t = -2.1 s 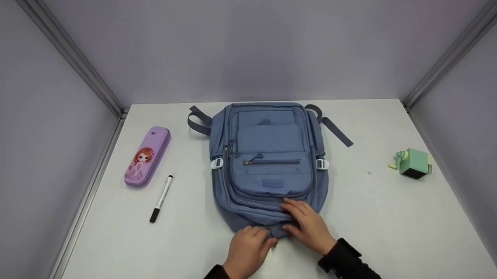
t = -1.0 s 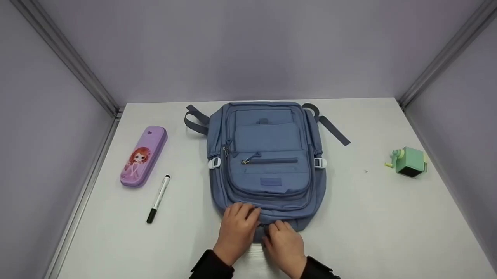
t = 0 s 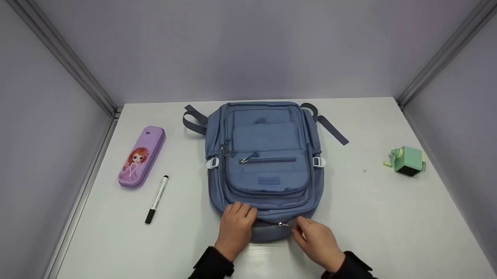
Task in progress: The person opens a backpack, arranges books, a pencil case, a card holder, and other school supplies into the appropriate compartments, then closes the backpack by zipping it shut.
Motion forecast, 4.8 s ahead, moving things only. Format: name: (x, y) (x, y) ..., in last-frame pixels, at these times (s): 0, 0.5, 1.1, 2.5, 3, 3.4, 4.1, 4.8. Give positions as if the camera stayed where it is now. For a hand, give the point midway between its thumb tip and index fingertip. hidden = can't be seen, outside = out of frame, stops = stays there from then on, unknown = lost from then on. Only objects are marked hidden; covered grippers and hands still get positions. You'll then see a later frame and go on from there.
left hand: (250, 210) (249, 210) (242, 212) (245, 214) (247, 214) (248, 215) (241, 203) (217, 147)
right hand: (294, 229) (313, 221) (334, 192) (325, 161) (298, 187) (277, 216) stops

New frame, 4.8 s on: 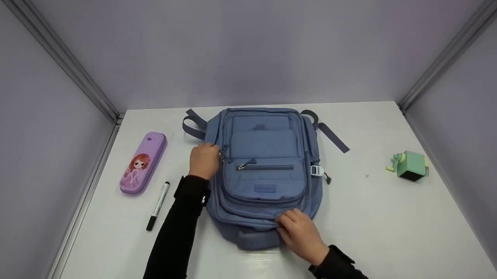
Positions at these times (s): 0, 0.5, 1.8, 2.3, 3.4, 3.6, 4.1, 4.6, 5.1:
left hand: (219, 153) (223, 151) (215, 178) (218, 209) (275, 222) (269, 224) (247, 219) (252, 221) (248, 222)

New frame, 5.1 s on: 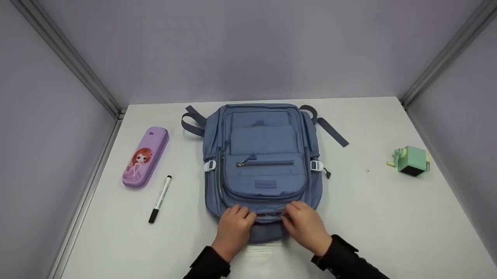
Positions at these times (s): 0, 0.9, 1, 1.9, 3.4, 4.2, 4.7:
blue backpack: (263, 169) (263, 169) (263, 169) (259, 167) (256, 167) (254, 179) (253, 180)
left hand: (249, 215) (251, 215) (251, 216) (254, 216) (305, 186) (293, 216) (285, 221)
right hand: (284, 215) (321, 185) (321, 179) (315, 157) (317, 172) (314, 165) (312, 155)

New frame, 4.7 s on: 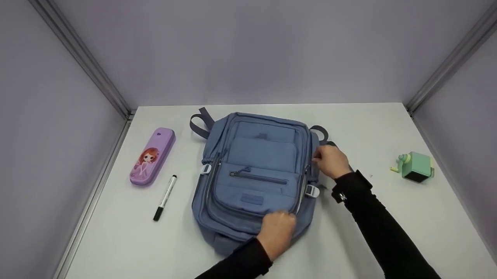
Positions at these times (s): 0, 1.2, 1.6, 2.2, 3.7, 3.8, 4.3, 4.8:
green crank pencil sharpener: (415, 167) (415, 167) (415, 167) (413, 166) (270, 186) (269, 187) (267, 195) hidden
left hand: (286, 223) (224, 214) (230, 184) (230, 161) (233, 148) (233, 149) (231, 172) unknown
right hand: (315, 158) (326, 170) (385, 155) (411, 167) (274, 185) (275, 187) (289, 186) (278, 217)

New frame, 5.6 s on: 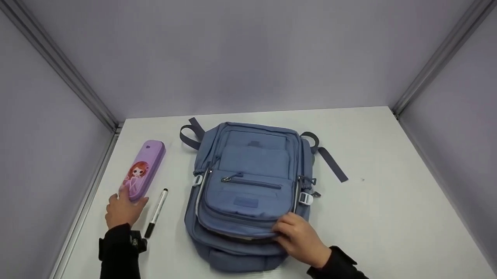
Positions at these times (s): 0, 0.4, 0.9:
purple cartoon pencil case: (142, 170) (143, 173) (138, 181)
left hand: (138, 191) (139, 195) (131, 201)

